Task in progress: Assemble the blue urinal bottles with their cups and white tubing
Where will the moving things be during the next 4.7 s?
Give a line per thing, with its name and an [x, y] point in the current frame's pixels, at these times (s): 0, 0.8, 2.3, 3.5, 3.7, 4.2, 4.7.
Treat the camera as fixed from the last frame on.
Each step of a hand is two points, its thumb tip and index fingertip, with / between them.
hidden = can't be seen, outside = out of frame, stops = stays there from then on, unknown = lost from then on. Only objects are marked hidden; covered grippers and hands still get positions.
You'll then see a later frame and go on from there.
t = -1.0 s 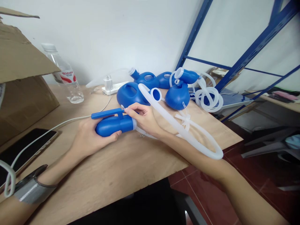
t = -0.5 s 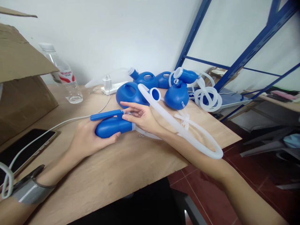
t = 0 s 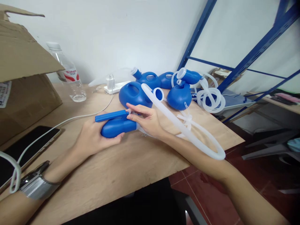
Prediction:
blue urinal cup with handle and white lid: [117, 127] [118, 131] [98, 110] [93, 107] stops
round blue urinal bottle: [135, 95] [135, 95] [135, 95] [138, 95] [143, 95] [141, 97] [139, 98]
white tubing with screw cap: [195, 139] [195, 139] [181, 151] [156, 130] [157, 129] [170, 130] [162, 139]
left hand: [120, 129]/[119, 114] [121, 137]/[122, 120] [107, 113]/[67, 88] [128, 97]/[126, 82] [139, 98]/[137, 84] [146, 110]/[144, 90] [147, 113]/[147, 91]
right hand: [125, 117]/[123, 105] [127, 125]/[121, 118] [179, 116]/[183, 106] [151, 97]/[149, 82] [155, 94]/[150, 80] [156, 100]/[158, 91] [155, 103]/[161, 89]

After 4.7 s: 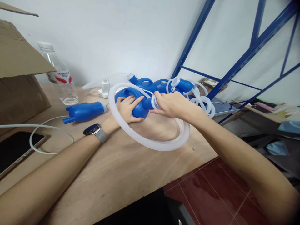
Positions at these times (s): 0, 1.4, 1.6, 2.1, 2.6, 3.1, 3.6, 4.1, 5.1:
white tubing with screw cap: [157, 146] [151, 143] [147, 143] [142, 144] [140, 143] [140, 143] [137, 142] [136, 142] [139, 141]
right hand: [150, 109]/[156, 96] [143, 100]/[145, 88] [141, 96]/[140, 96] [147, 98]/[145, 99] [147, 92]/[144, 95] [147, 96]/[146, 98] [146, 97]/[144, 97] [145, 96]/[152, 97] [147, 97]/[151, 95]

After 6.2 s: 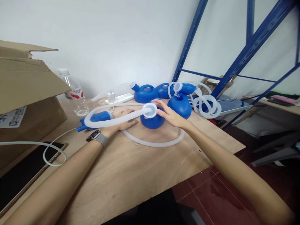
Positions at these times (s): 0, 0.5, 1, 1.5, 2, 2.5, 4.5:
blue urinal cup with handle and white lid: [98, 117] [98, 117] [100, 122] [109, 126] [119, 142] [112, 145] [100, 140]
white tubing with screw cap: [152, 144] [155, 144] [159, 145] [184, 132] [184, 129] [183, 128] [182, 128]
left hand: [139, 120]/[139, 111] [128, 124]/[130, 119] [101, 126]/[100, 116] [107, 129]/[108, 115] [111, 143]/[108, 120] [101, 117]/[107, 124] [76, 146]/[86, 142]
right hand: [155, 110]/[149, 101] [144, 105]/[143, 98] [129, 137]/[133, 130] [138, 123]/[130, 118] [136, 131]/[127, 124] [143, 120]/[134, 112] [134, 131]/[120, 130]

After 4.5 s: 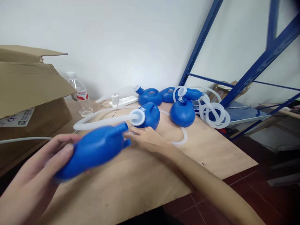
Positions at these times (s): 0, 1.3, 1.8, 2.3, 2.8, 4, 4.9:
blue urinal cup with handle and white lid: [93, 150] [108, 139] [107, 139] [107, 141] [106, 139] [106, 145] [109, 152]
white tubing with screw cap: [185, 137] [194, 140] [195, 141] [193, 141] [193, 139] [191, 140] [192, 143]
left hand: [74, 150]/[85, 145] [102, 135]/[102, 132] [100, 136]/[99, 132] [107, 140]/[102, 133] [105, 140]/[98, 135] [105, 148]/[95, 140] [110, 161]/[102, 145]
right hand: [134, 135]/[121, 134] [147, 130]/[142, 128] [145, 130]/[139, 128] [142, 128]/[137, 126] [140, 129]/[136, 123] [138, 133]/[134, 128] [131, 145]/[136, 141]

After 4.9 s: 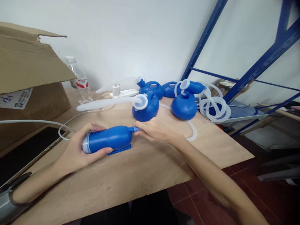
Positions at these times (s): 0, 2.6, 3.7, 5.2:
blue urinal cup with handle and white lid: [111, 139] [109, 130] [110, 132] [112, 129]
left hand: [112, 148]/[103, 133] [106, 129]/[101, 126] [111, 139]/[101, 127] [111, 138]/[105, 125]
right hand: [133, 134]/[137, 132] [133, 122]/[132, 119] [132, 123]/[135, 125] [133, 118]/[131, 129]

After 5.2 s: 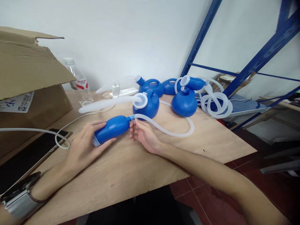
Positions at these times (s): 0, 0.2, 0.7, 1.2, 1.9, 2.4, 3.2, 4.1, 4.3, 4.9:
small metal hose clip: [134, 119] [135, 119] [135, 118] [134, 120] [136, 118] [136, 117] [136, 117] [141, 118] [140, 119] [135, 121]
right hand: [133, 117]/[132, 127] [132, 117]/[134, 127] [131, 118]/[137, 128] [131, 120]/[140, 128] [134, 116]/[142, 127] [136, 122]/[136, 114] [137, 120]/[135, 114] [138, 118]/[136, 112] [137, 120]/[132, 113] [133, 118]/[135, 117]

